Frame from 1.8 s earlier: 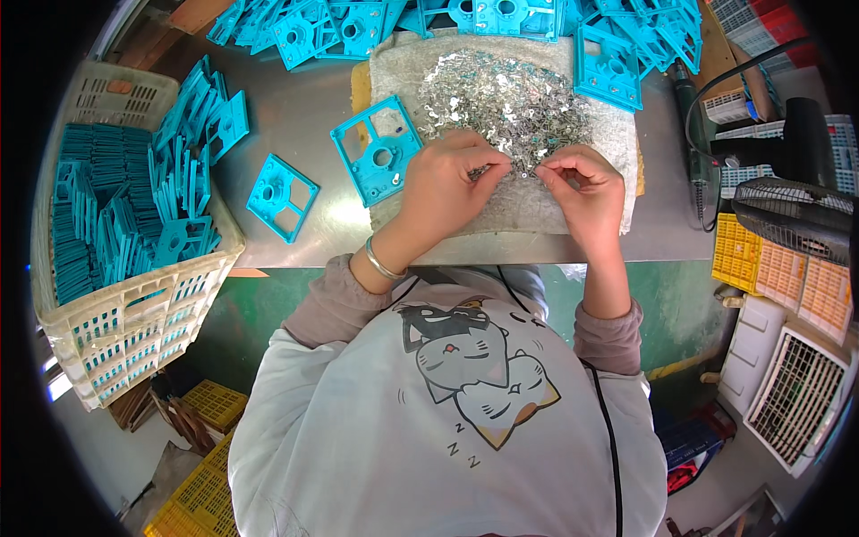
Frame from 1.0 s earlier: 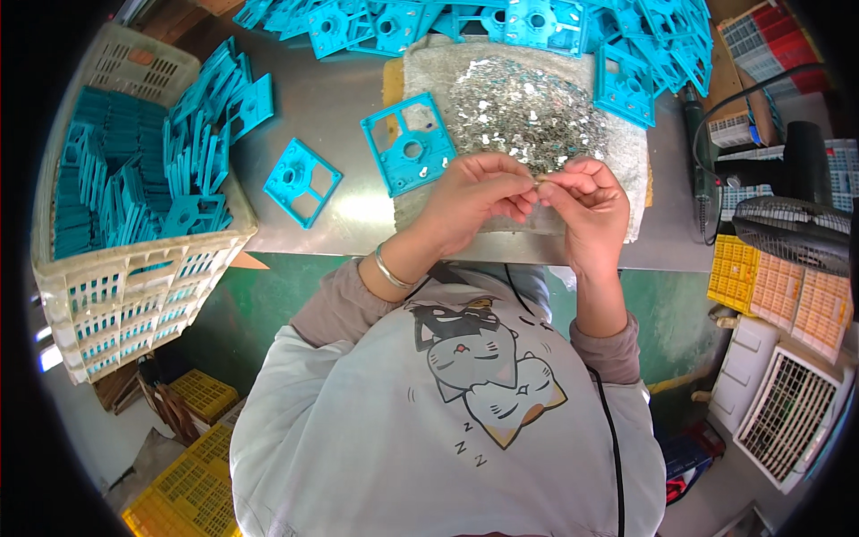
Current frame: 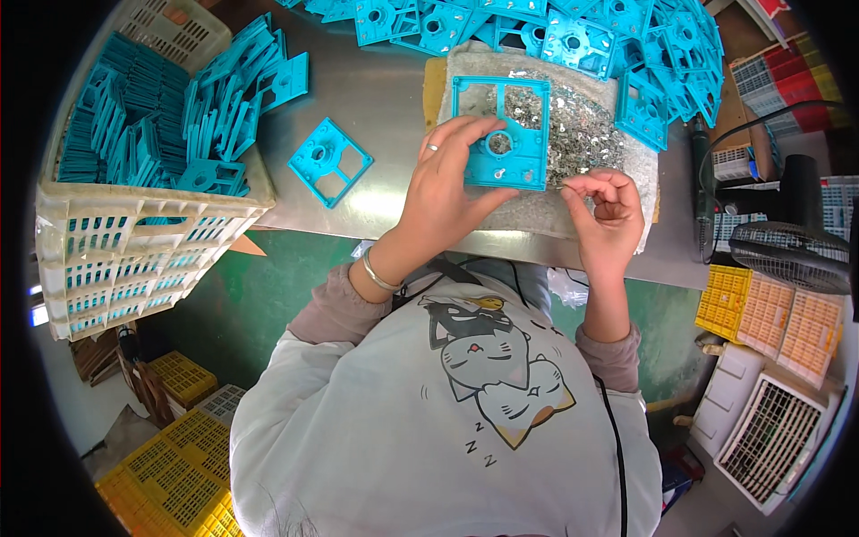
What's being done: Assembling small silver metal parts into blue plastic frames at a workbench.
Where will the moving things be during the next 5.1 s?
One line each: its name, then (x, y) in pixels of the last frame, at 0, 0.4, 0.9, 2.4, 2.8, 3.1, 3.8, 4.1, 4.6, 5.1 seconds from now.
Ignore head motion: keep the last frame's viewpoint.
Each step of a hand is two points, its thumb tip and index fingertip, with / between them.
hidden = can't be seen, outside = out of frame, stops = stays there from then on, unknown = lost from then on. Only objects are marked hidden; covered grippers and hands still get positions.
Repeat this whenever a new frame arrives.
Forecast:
blue plastic frame: (501, 132) (551, 133) (591, 150) (455, 121) stops
small silver metal part: (560, 185) (594, 187) (618, 195) (572, 186) (571, 184) (585, 181) (608, 193) (598, 195) (587, 198) (561, 188)
left hand: (510, 191)/(496, 122) (554, 188)/(542, 103) (558, 105)/(582, 132) (472, 162)/(452, 111) (500, 174)/(504, 139) (530, 181)/(533, 171) (562, 193)/(563, 190) (575, 193)/(578, 189) (576, 197)/(582, 195) (479, 168)/(460, 115)
right hand: (563, 192)/(589, 173) (596, 192)/(625, 177) (619, 199)/(647, 188) (576, 192)/(579, 186) (577, 188)/(582, 184) (588, 187)/(587, 179) (610, 195)/(614, 190) (599, 200)/(627, 183) (590, 206)/(620, 194) (561, 194)/(589, 176)

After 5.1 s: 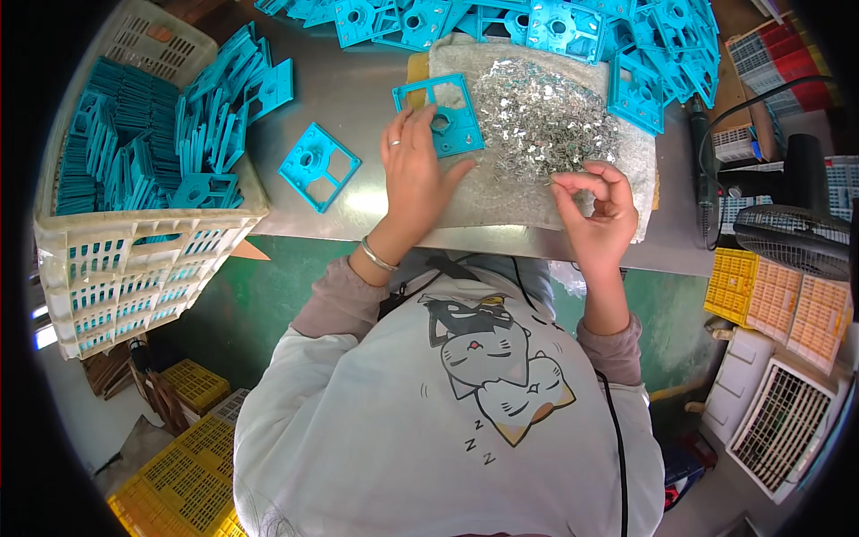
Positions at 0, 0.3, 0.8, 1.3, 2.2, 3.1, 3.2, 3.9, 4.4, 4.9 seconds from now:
blue plastic frame: (440, 117) (492, 135) (513, 145) (527, 142) (541, 133) (507, 122) (490, 107) (448, 111) stops
small silver metal part: (552, 179) (524, 176) hidden hidden hidden hidden hidden hidden hidden hidden
left hand: (468, 163)/(443, 110) (507, 186)/(483, 116) (532, 205)/(514, 124) (540, 212)/(510, 117) (527, 166)/(544, 178) (499, 158)/(514, 166) (484, 142)/(498, 150) (431, 134)/(417, 135) (510, 185)/(510, 179) (520, 191)/(519, 187)
right hand: (552, 184)/(580, 164) (531, 179)/(555, 160) (545, 203)/(546, 195) (603, 187)/(631, 163) (571, 177)/(588, 160) (537, 170)/(550, 165) (562, 164)/(572, 160) (615, 157)/(619, 154) (627, 161)/(629, 163) (562, 191)/(567, 189)

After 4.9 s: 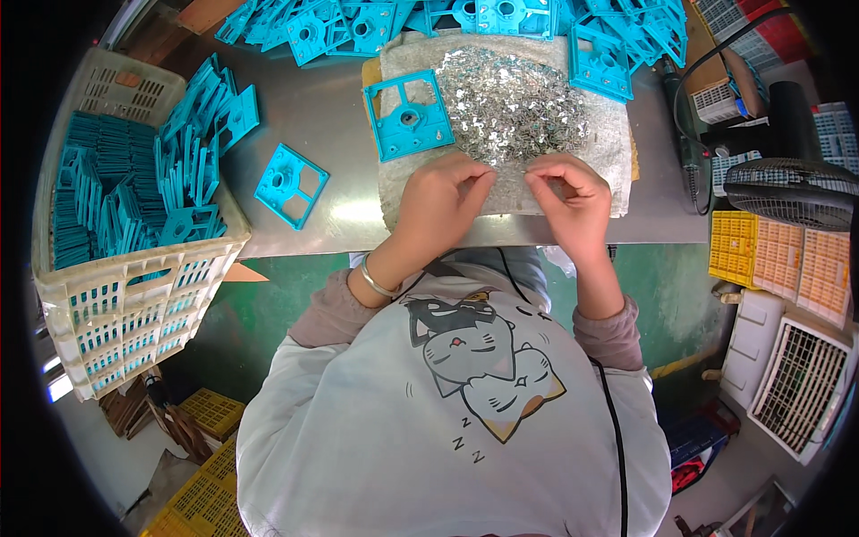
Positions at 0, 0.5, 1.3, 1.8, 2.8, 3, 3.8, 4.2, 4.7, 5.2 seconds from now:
blue plastic frame: (409, 115) (409, 115) (454, 128) (455, 132) (404, 115) stops
small silver metal part: (525, 173) (504, 175) (478, 167) hidden hidden hidden hidden hidden hidden hidden
small silver metal part: hidden hidden hidden hidden hidden hidden hidden hidden (529, 172) (507, 178)
left hand: (488, 181)/(488, 177) (493, 183)/(499, 183) (470, 177)/(450, 117) (482, 188)/(458, 119) (427, 155)/(399, 107) (432, 154)/(404, 104) (499, 180)/(503, 175) (490, 181)/(491, 177) (506, 184)/(507, 174) (498, 185)/(501, 169)
right hand: (531, 175)/(535, 171) (509, 182)/(531, 162) (485, 170)/(499, 158) (493, 199)/(488, 180) (568, 148)/(570, 143) (559, 148)/(562, 145) (566, 153)/(568, 152) (566, 154)/(568, 151) (533, 174)/(541, 159) (512, 185)/(524, 148)

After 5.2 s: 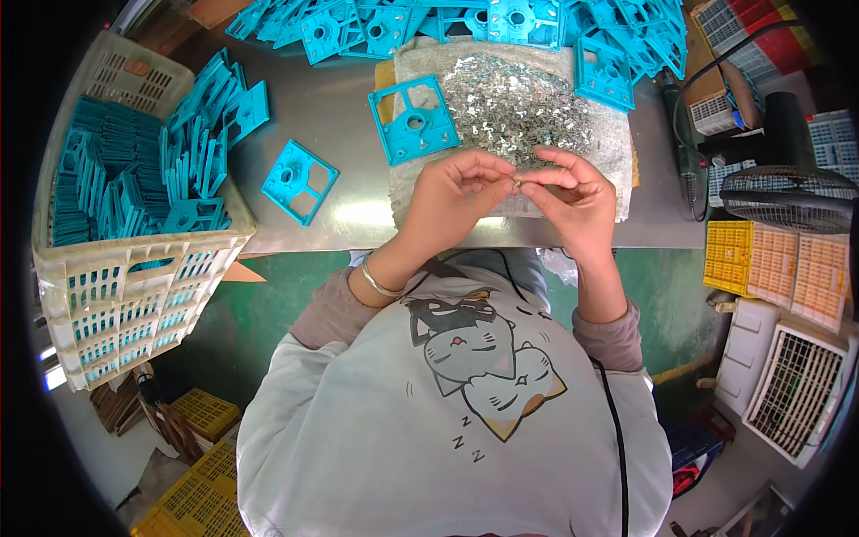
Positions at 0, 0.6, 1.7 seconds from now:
blue plastic frame: (413, 119) (438, 122) (487, 146)
small silver metal part: (517, 181) (502, 170) hidden
left hand: (508, 187)/(511, 172) (458, 166)/(435, 112) (507, 195)/(489, 115)
right hand: (521, 188)/(533, 152) (508, 176)/(519, 147) (509, 211)/(497, 195)

